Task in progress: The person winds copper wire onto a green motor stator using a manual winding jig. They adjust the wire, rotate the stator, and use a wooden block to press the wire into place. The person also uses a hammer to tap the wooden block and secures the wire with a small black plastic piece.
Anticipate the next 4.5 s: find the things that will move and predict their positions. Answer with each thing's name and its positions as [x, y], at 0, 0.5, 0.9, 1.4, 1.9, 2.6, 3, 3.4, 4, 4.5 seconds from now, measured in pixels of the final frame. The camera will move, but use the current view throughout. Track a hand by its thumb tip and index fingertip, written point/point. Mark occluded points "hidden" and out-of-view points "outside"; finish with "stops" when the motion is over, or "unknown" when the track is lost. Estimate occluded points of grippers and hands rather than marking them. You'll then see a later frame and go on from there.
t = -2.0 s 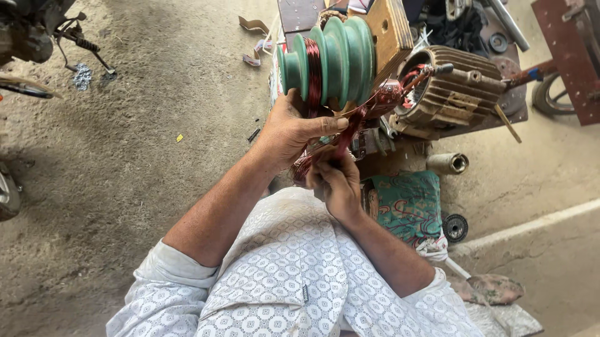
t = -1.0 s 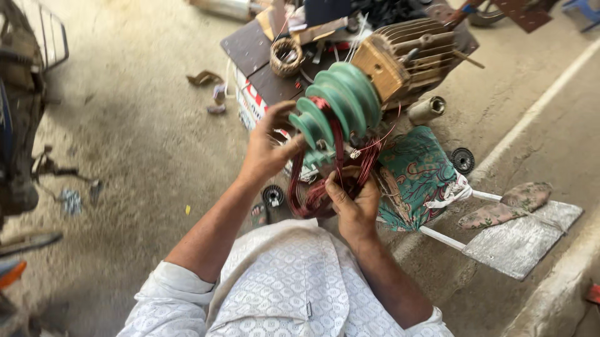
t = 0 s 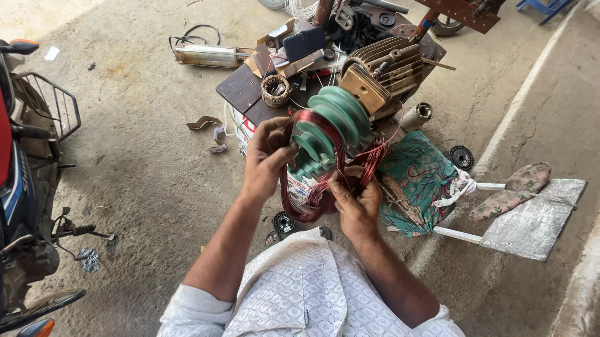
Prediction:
red copper wire coil bundle: [323, 168] [353, 202] [424, 231] [566, 270] outside [510, 137] [508, 119] [508, 75] outside outside
left hand: [293, 148]/[287, 124] [334, 192]/[334, 183] [382, 207]/[371, 187] [548, 273]/[564, 218] [560, 257]/outside [487, 100]/[505, 64] [467, 94]/[483, 77] [462, 99]/[452, 64] [451, 95]/[435, 81] [434, 96]/[416, 87]
right hand: [335, 186]/[341, 175] [348, 232]/[360, 212] [408, 247]/[411, 238] [526, 294]/[502, 258] [549, 290]/[533, 250] [481, 172]/[475, 172] [473, 155]/[466, 156] [504, 100]/[502, 99] outside outside

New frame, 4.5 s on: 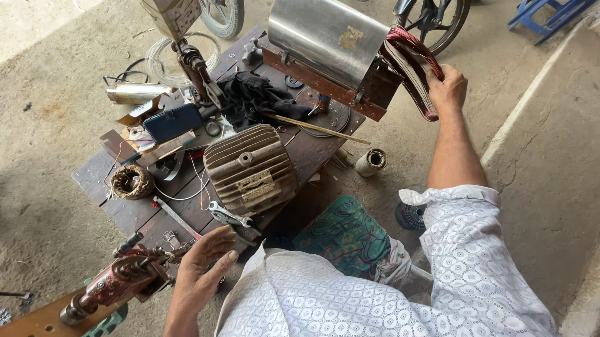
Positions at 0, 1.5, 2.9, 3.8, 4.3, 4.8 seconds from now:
red copper wire coil bundle: [412, 70] [365, 124] [368, 109] stops
wooden winding jig arm with green stepped formers: [61, 318] [61, 318] [61, 318] [14, 307] [17, 291] [16, 284]
steel wrench: [230, 214] [230, 214] [230, 214] [230, 214] [238, 203] [243, 209]
left hand: [235, 256]/[228, 231] [247, 251]/[241, 230] outside [65, 315]/[20, 308] [70, 276]/[23, 287] [62, 273]/[38, 279]
right hand: [424, 68]/[430, 71] [378, 110]/[385, 116] [257, 282]/[261, 276] [240, 252]/[246, 236] [241, 223]/[245, 202] [243, 224]/[252, 221]

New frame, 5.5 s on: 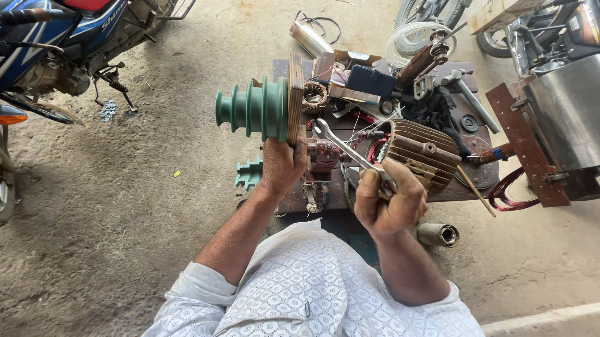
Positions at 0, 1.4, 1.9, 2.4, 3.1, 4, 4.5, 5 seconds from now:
wooden winding jig arm with green stepped formers: [279, 110] [288, 114] [291, 113] [287, 118] [283, 109] [282, 119] [278, 110] [289, 102]
steel wrench: [352, 154] [356, 93] [321, 113] [319, 93] [323, 92] [313, 88] [311, 65] [387, 128]
left hand: [303, 129]/[295, 137] [301, 141]/[296, 128] [302, 139]/[295, 129] [302, 142]/[297, 132] [302, 133]/[292, 127] [297, 145]/[300, 141] [296, 136]/[288, 130] [313, 119]/[293, 105]
right hand: [375, 170]/[388, 163] [400, 33]/[389, 43] [314, 115]/[337, 101] [347, 58]/[335, 55] [361, 58]/[357, 39] [336, 46]/[321, 54] outside/[300, 18] [426, 56]/[404, 73]

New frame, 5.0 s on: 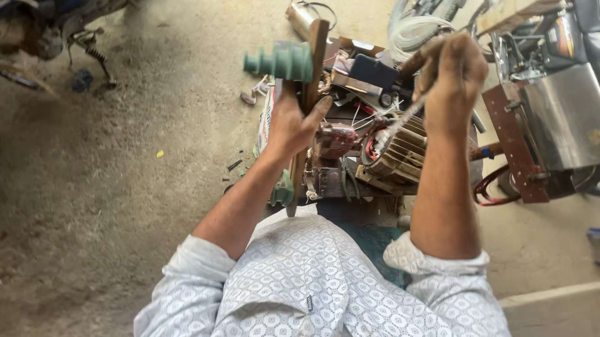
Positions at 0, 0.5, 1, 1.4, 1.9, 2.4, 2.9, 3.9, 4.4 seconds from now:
wooden winding jig arm with green stepped formers: [302, 84] [313, 81] [289, 87] [292, 86] [291, 87] [288, 96] [275, 91] [195, 79] [207, 83]
steel wrench: [405, 117] [401, 166] [380, 116] [341, 71] [335, 58] [331, 50] [358, 71] [348, 164] [339, 176]
left hand: [328, 103]/[306, 87] [330, 105]/[306, 78] [317, 113]/[302, 97] [319, 107]/[302, 95] [315, 113]/[301, 87] [310, 116]/[297, 94] [303, 122]/[288, 95] [256, 119]/[225, 84] [266, 125]/[236, 93]
right hand: [457, 46]/[428, 62] [449, 115]/[422, 128] [436, 111]/[406, 87] [359, 80]/[346, 51] [354, 63]/[334, 40] outside outside/[381, 7] [336, 170]/[343, 171] [333, 198]/[339, 192]

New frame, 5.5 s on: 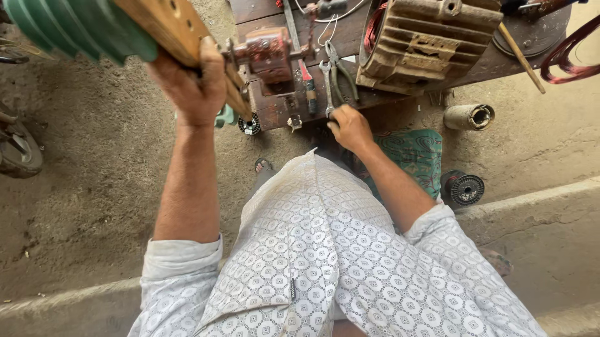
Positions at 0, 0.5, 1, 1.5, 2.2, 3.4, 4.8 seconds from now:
wooden winding jig arm with green stepped formers: [145, 33] [143, 98] [142, 45] [140, 49] [134, 26] stops
steel wrench: [328, 89] [317, 97] stops
left hand: [207, 44]/[171, 17] [214, 70]/[182, 54] [209, 49]/[172, 8] [191, 76]/[113, 23] [223, 211]/[216, 204] [196, 160]/[193, 155] [237, 165]/[240, 160]
right hand: [327, 124]/[330, 116] [319, 215]/[325, 212] [310, 223]/[315, 218] [341, 226]/[347, 223] [333, 194]/[338, 189] [249, 83]/[257, 83] [252, 82]/[261, 85]

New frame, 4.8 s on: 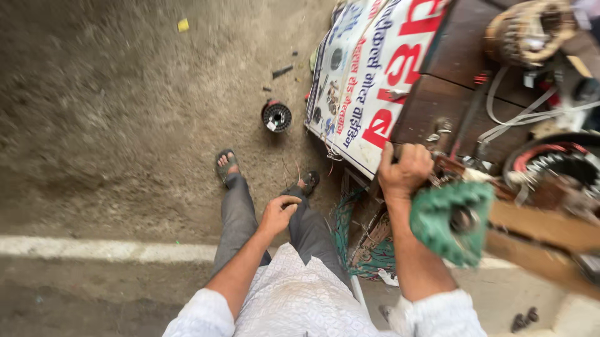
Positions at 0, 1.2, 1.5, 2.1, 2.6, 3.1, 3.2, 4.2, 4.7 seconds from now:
thin strand of copper wire: [292, 183] [291, 267] [290, 262] [265, 174] [252, 223] [315, 224] [320, 242] hidden hidden
left hand: [299, 202]/[302, 195] [278, 273]/[296, 268] [279, 256]/[294, 250] [52, 9]/[109, 52] [228, 190]/[243, 200] [273, 63]/[284, 98] [319, 142]/[325, 162] unknown
right hand: [386, 141]/[399, 153] [301, 266]/[287, 258] [301, 272]/[291, 258] [336, 239]/[340, 225] [265, 250]/[271, 239] [326, 289]/[329, 280] [309, 290]/[313, 277] [330, 253]/[345, 247] [458, 316]/[462, 314]

